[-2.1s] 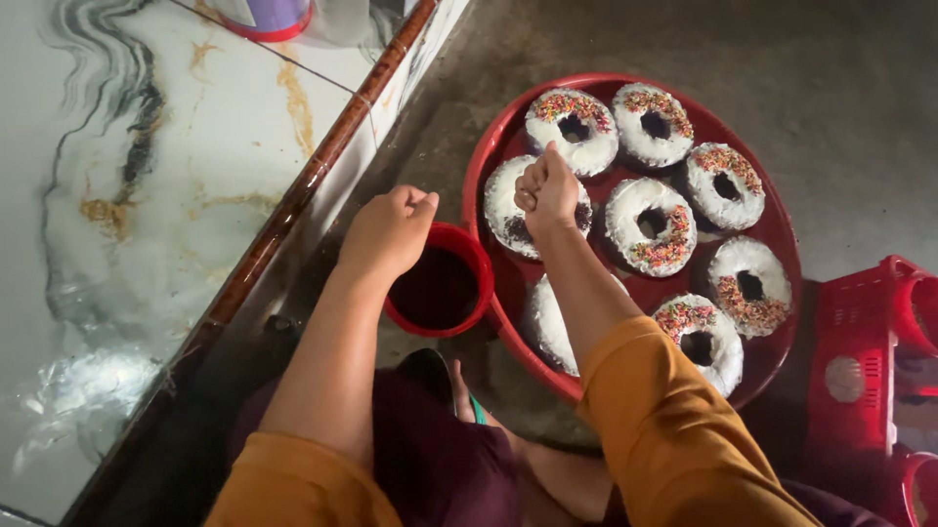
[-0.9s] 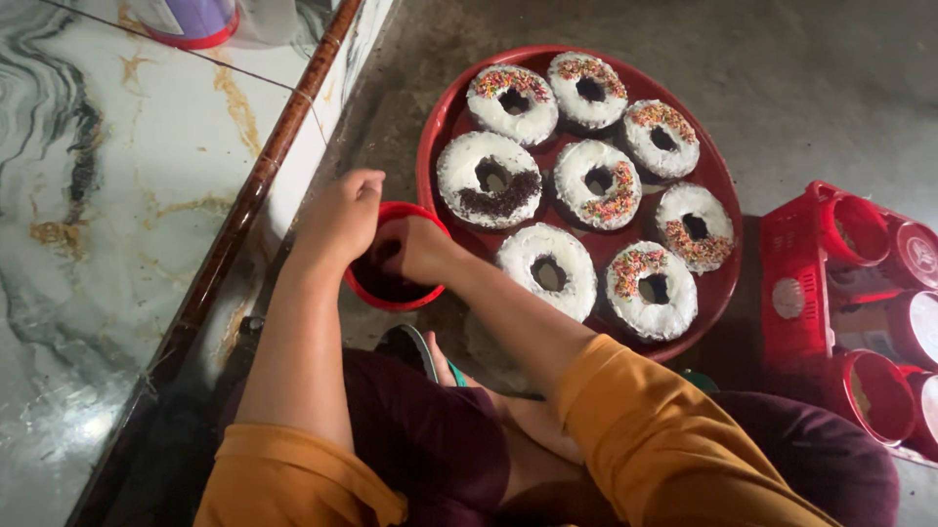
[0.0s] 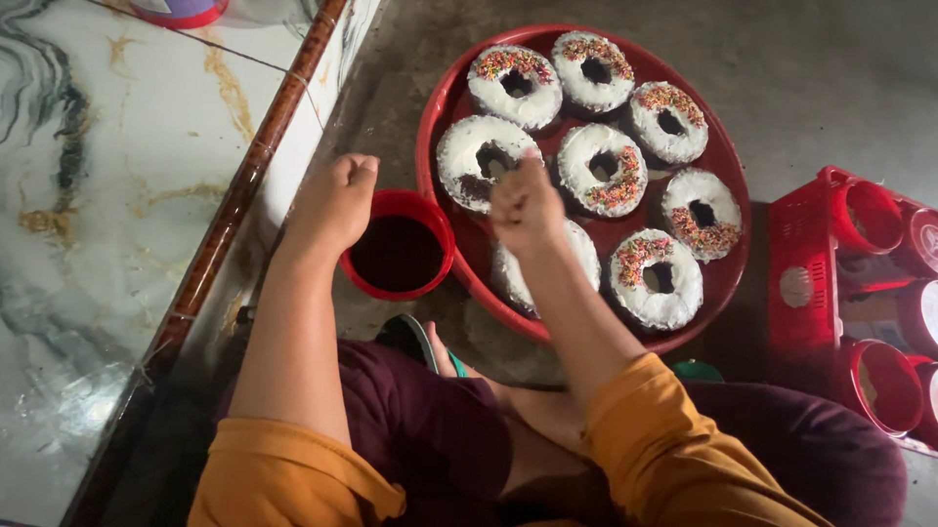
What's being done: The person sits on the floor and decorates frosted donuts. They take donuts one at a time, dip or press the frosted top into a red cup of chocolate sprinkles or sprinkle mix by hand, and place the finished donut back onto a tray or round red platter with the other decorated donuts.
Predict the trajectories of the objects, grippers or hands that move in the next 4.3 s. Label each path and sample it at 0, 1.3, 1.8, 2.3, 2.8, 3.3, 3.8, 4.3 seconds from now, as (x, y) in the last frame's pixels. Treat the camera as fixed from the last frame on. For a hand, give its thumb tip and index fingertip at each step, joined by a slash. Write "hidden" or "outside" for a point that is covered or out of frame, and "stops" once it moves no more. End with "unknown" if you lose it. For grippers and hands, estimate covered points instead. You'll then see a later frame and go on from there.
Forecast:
left hand: (368, 160)/(367, 164) (379, 186)/(372, 184) (370, 190)/(364, 193) (377, 195)/(372, 198) (372, 145)/(374, 174) (369, 141)/(372, 167) (364, 152)/(367, 180) (416, 202)/(385, 191)
right hand: (530, 154)/(526, 189) (651, 205)/(621, 234) (642, 204)/(620, 229) (594, 161)/(590, 198) (399, 226)/(395, 217) (388, 229)/(381, 226) (466, 151)/(468, 189) (594, 165)/(581, 203)

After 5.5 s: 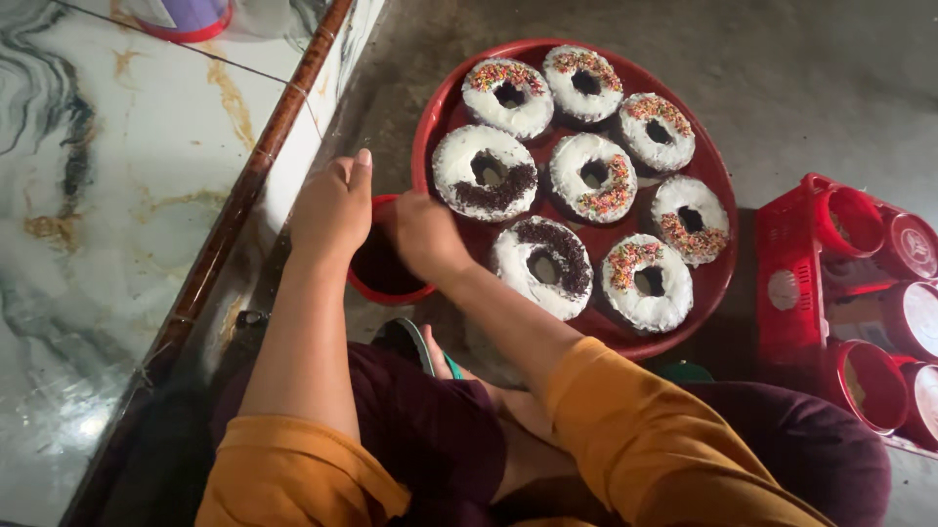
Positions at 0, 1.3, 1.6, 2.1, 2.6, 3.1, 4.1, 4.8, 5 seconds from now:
red cup of chocolate sprinkles: (391, 252) (388, 263) (386, 265) (394, 267) (370, 246) (374, 241) stops
left hand: (365, 154)/(362, 173) (361, 162)/(358, 180) (377, 191)/(371, 206) (364, 215)/(365, 216) (333, 194)/(331, 192) (334, 193)/(333, 191) (344, 204)/(341, 187) stops
right hand: (391, 206)/(385, 209) (404, 321)/(395, 263) (417, 318)/(401, 279) (448, 277)/(459, 247) (509, 221)/(514, 172) (483, 239)/(495, 186) (456, 235)/(470, 186) (452, 235)/(456, 188) (461, 231)/(466, 185)

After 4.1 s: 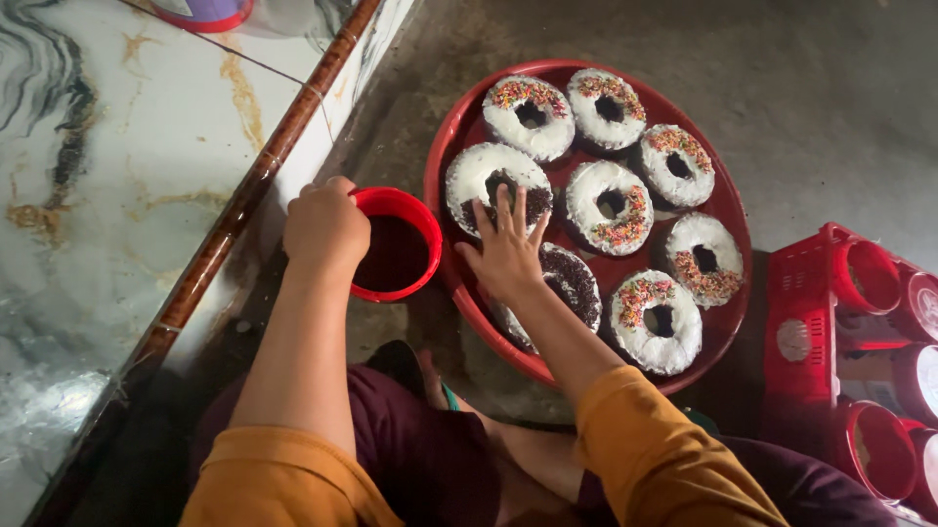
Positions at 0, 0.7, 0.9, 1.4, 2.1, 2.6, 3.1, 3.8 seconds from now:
red cup of chocolate sprinkles: (385, 244) (381, 247) (380, 248) (376, 248) (375, 249) (369, 251) (364, 254) (358, 256)
left hand: (349, 205)/(347, 188) (343, 208)/(343, 191) (342, 205)/(341, 190) (338, 204)/(336, 191) (337, 206)/(337, 192) (332, 207)/(332, 195) (326, 209)/(328, 196) (337, 221)/(324, 198)
right hand: (459, 247)/(478, 198) (455, 246)/(463, 199) (465, 243)/(474, 196) (501, 246)/(508, 200) (464, 261)/(479, 211) (517, 231)/(534, 188) (516, 228)/(516, 184) (503, 263)/(498, 215)

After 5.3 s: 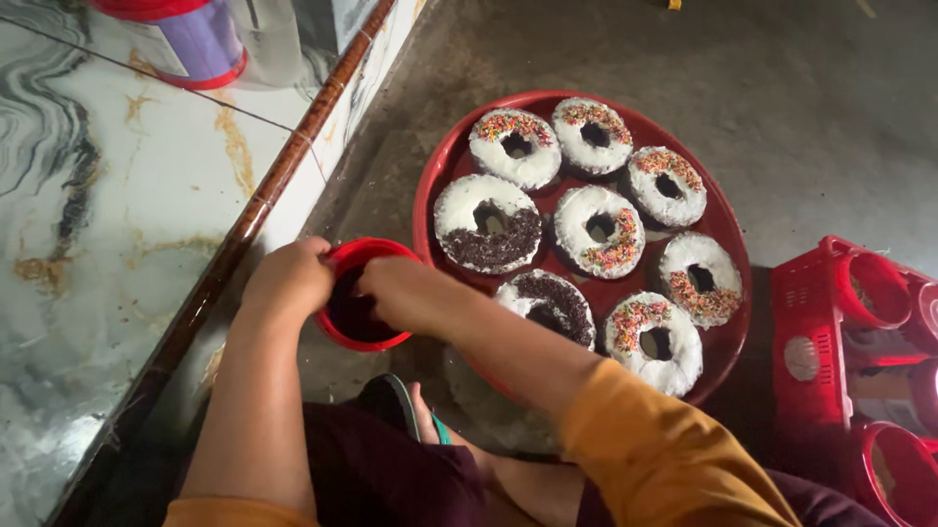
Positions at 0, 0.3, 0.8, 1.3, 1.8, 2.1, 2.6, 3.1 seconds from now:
red cup of chocolate sprinkles: (369, 294) (385, 292) (393, 292) (376, 300) (374, 301) (371, 301) (361, 304) (363, 305)
left hand: (332, 260)/(331, 249) (340, 259)/(343, 243) (349, 258)/(350, 244) (336, 260)/(334, 255) (337, 259)/(331, 253) (335, 259)/(329, 250) (324, 262)/(315, 254) (323, 264)/(316, 255)
right hand: (379, 306)/(361, 295) (384, 305)/(372, 306) (502, 204)/(502, 199) (527, 209)/(516, 206) (531, 199)/(526, 196) (519, 216)/(524, 198) (499, 247)/(504, 208) (513, 240)/(522, 201)

